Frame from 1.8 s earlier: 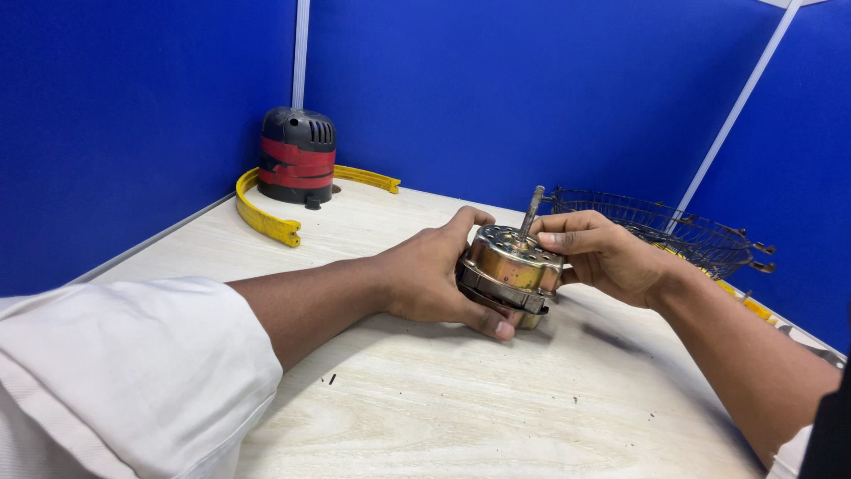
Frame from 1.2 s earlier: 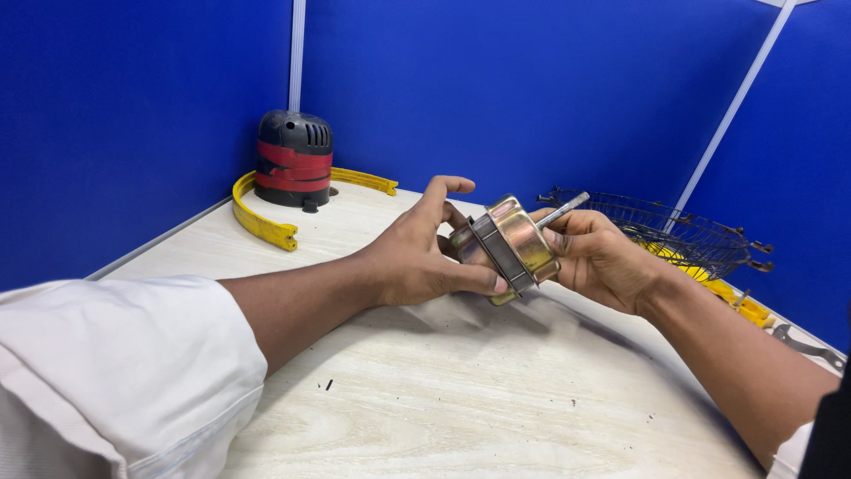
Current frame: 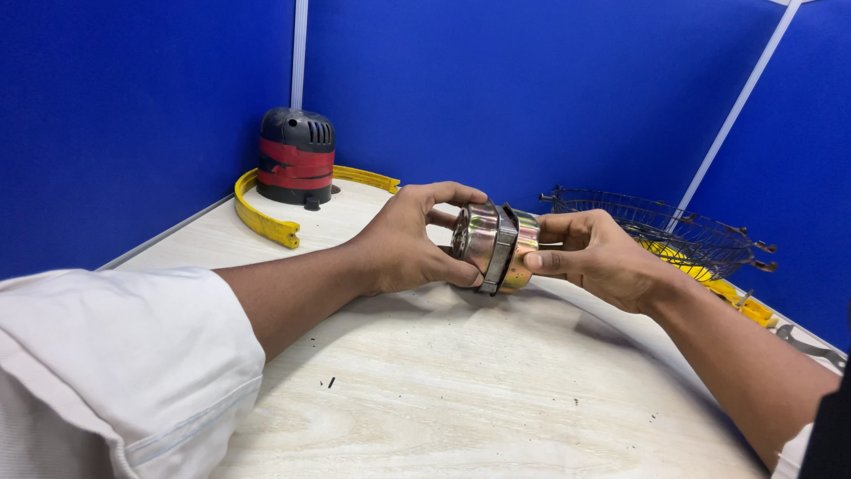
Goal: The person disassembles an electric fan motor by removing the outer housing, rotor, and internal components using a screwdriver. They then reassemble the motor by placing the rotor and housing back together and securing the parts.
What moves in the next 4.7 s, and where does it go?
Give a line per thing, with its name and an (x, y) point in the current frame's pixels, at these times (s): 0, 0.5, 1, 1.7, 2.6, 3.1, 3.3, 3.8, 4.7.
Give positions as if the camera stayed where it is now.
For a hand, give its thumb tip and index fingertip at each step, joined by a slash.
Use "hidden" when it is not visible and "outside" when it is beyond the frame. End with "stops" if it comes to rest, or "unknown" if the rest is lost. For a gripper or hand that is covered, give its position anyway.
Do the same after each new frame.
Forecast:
left hand: (474, 285)/(487, 207) (472, 290)/(485, 214) (499, 289)/(474, 198) stops
right hand: (530, 263)/(513, 238) (521, 269)/(511, 242) (527, 275)/(508, 232) (645, 253)/(650, 258) (667, 317)/(687, 315) (740, 299)/(747, 301) (762, 320)/(775, 319) (742, 321)/(770, 329) (743, 329)/(758, 330)

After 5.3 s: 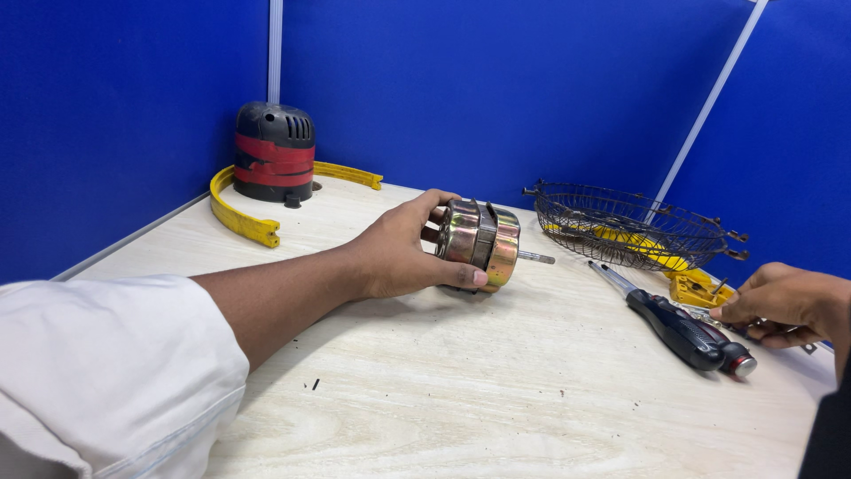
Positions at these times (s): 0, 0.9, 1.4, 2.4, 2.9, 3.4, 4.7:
thin silver bolt: hidden (607, 242) (541, 222) (490, 229) (486, 232) hidden hidden
left hand: (484, 284)/(459, 208) (481, 282)/(457, 206) (477, 271)/(459, 207) (479, 271)/(458, 209) (480, 273)/(459, 210) (481, 271)/(460, 207) (473, 254)/(462, 212)
right hand: (715, 314)/(740, 322) (622, 243)/(625, 260) (562, 216)/(559, 231) (504, 231)/(512, 244) (500, 237)/(502, 240) (537, 227)/(539, 236) (679, 304)/(697, 307)

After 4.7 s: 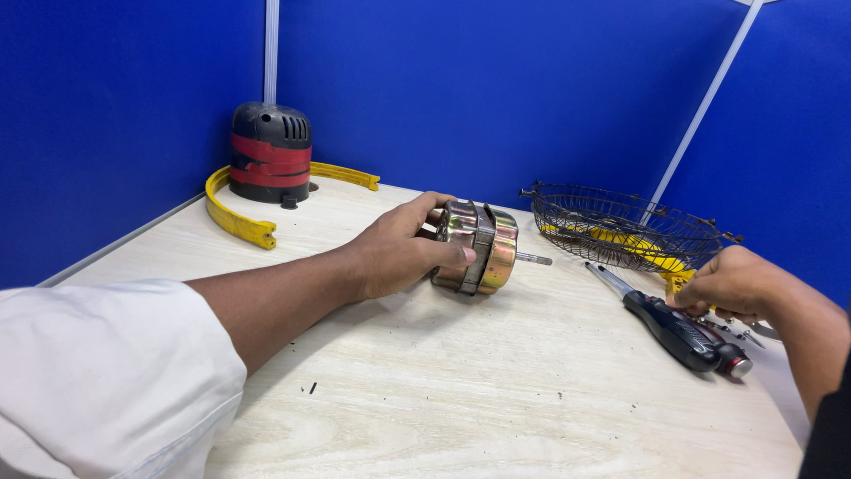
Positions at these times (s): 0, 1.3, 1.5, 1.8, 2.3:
small metal screw: hidden (573, 212) (543, 205) (501, 207) (485, 212)
left hand: (470, 254)/(459, 212) (458, 200)/(455, 191) (455, 195)/(454, 191) (464, 202)/(464, 197) (478, 219)/(483, 215)
right hand: (673, 304)/(691, 306) (584, 212)/(584, 217) (553, 211)/(553, 210) (510, 212)/(507, 209) (494, 216)/(498, 212)

